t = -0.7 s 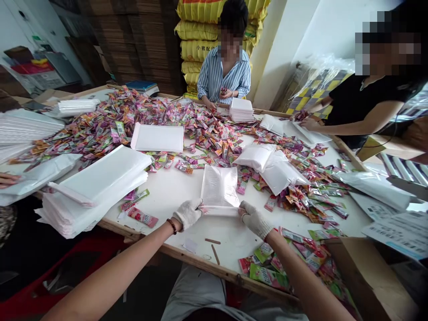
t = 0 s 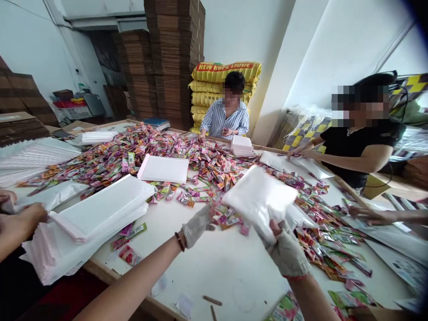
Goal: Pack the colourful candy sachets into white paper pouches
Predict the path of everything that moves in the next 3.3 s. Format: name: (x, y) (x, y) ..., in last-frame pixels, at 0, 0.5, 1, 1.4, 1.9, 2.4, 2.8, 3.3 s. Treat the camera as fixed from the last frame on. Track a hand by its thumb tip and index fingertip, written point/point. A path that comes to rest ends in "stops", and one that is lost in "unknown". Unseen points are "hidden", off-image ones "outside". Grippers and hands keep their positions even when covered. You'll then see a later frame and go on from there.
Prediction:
white paper pouch: (259, 198) (250, 191) stops
heap of colourful candy sachets: hidden (231, 182) (238, 230) (255, 245) (256, 252) (214, 238) (227, 230) (240, 242)
left hand: (214, 211)/(218, 208) (236, 181)/(228, 176) unknown
right hand: (269, 222)/(264, 209) (251, 250)/(247, 240) (252, 248)/(260, 226) (273, 248)/(271, 245) (256, 285)/(258, 260) (209, 285)/(212, 254) (248, 271)/(239, 246) (286, 301)/(268, 270)

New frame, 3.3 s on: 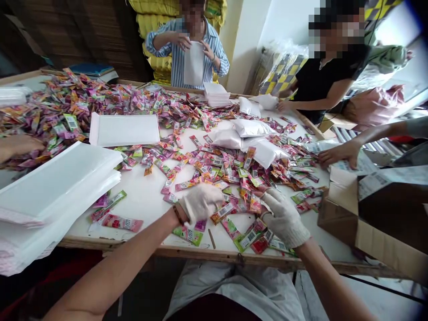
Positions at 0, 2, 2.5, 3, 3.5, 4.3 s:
handful of colourful candy sachets: (257, 203) (220, 192) (206, 217) (221, 183) (217, 188) (211, 196)
handful of colourful candy sachets: hidden (179, 184) (179, 179) (186, 171) (187, 237) (189, 219)
right hand: (265, 212)/(251, 196) (230, 201)/(222, 195) (216, 216)/(210, 212) (220, 190)/(220, 190) unknown

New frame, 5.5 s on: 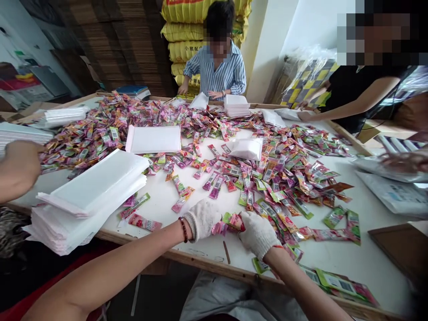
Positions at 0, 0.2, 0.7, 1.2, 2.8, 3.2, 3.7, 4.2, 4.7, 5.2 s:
white paper pouch: hidden hidden hidden (87, 179) hidden (154, 179) (197, 196) (187, 205) (190, 201) (190, 197)
handful of colourful candy sachets: (234, 221) (228, 212) (207, 223) (216, 194) (220, 216) (222, 220) (229, 222) (229, 210) (226, 219) hidden
handful of colourful candy sachets: (219, 228) (205, 184) (208, 185) (195, 205) hidden hidden hidden hidden hidden hidden
left hand: (217, 221)/(215, 219) (206, 193)/(206, 190) (206, 192)/(204, 187) (190, 212)/(190, 207) unknown
right hand: (245, 230)/(242, 222) (235, 217)/(232, 209) (217, 222)/(215, 214) (225, 201)/(223, 194) (218, 215)/(218, 214) (221, 222)/(227, 224) (231, 230)/(231, 215) (230, 218)/(230, 212) (225, 224)/(225, 207) (226, 212)/(226, 207)

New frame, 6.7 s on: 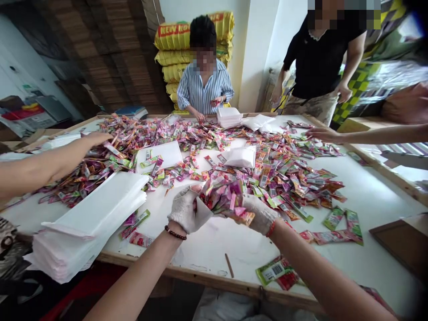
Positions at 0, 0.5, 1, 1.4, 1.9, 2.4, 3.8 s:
white paper pouch: (207, 207) (217, 191) (221, 181) (227, 224) (214, 218) (212, 214) (213, 219)
handful of colourful candy sachets: (224, 196) (219, 163) hidden hidden hidden hidden hidden
left hand: (208, 194)/(208, 196) (202, 167)/(194, 170) (209, 166)/(202, 177) (215, 199)/(212, 191) (224, 219)/(227, 206) (231, 226)/(235, 216) (201, 227)/(202, 222)
right hand: (230, 203)/(231, 204) (234, 161)/(242, 164) (243, 181)/(251, 188) (250, 243)/(249, 240) unknown

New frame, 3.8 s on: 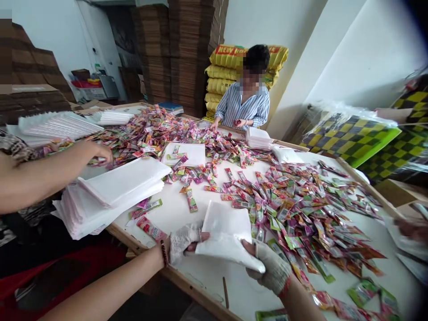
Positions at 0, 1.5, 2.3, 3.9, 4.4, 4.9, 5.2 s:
white paper pouch: (227, 234) (357, 209) (357, 209) hidden hidden hidden hidden
handful of colourful candy sachets: hidden (301, 273) (305, 287) (306, 263) (306, 254) (314, 269) (301, 295)
handful of colourful candy sachets: hidden hidden (217, 227) (285, 237) (277, 255) (260, 251) (243, 281)
left hand: (212, 236)/(211, 231) (231, 258)/(235, 230) (215, 230)/(215, 231) (288, 250)/(280, 237) (266, 259)/(276, 256) (255, 260)/(258, 251) (234, 282)/(238, 272)
right hand: (241, 239)/(240, 247) (292, 282)/(304, 253) (308, 287)/(303, 279) (306, 266)/(312, 269) (303, 260)/(305, 256) (319, 286)/(311, 273) (319, 313)/(313, 303)

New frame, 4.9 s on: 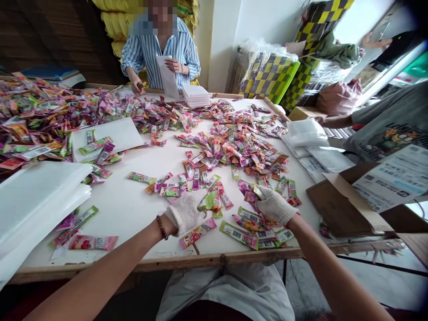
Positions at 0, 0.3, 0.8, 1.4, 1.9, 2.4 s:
handful of colourful candy sachets: (251, 193) (246, 214) (244, 216) (231, 179) (226, 197) (216, 202)
handful of colourful candy sachets: (210, 202) (205, 231) (221, 208) (205, 168) (192, 166) (205, 179)
left hand: (207, 212)/(209, 203) (197, 236)/(199, 227) (213, 207)/(215, 207) (205, 179)/(206, 177) (200, 174)/(198, 171) (203, 182)/(202, 180)
right hand: (254, 203)/(250, 196) (257, 218)/(254, 214) (252, 225)/(246, 213) (227, 189)/(230, 184) (232, 205)/(229, 195) (222, 205)/(215, 195)

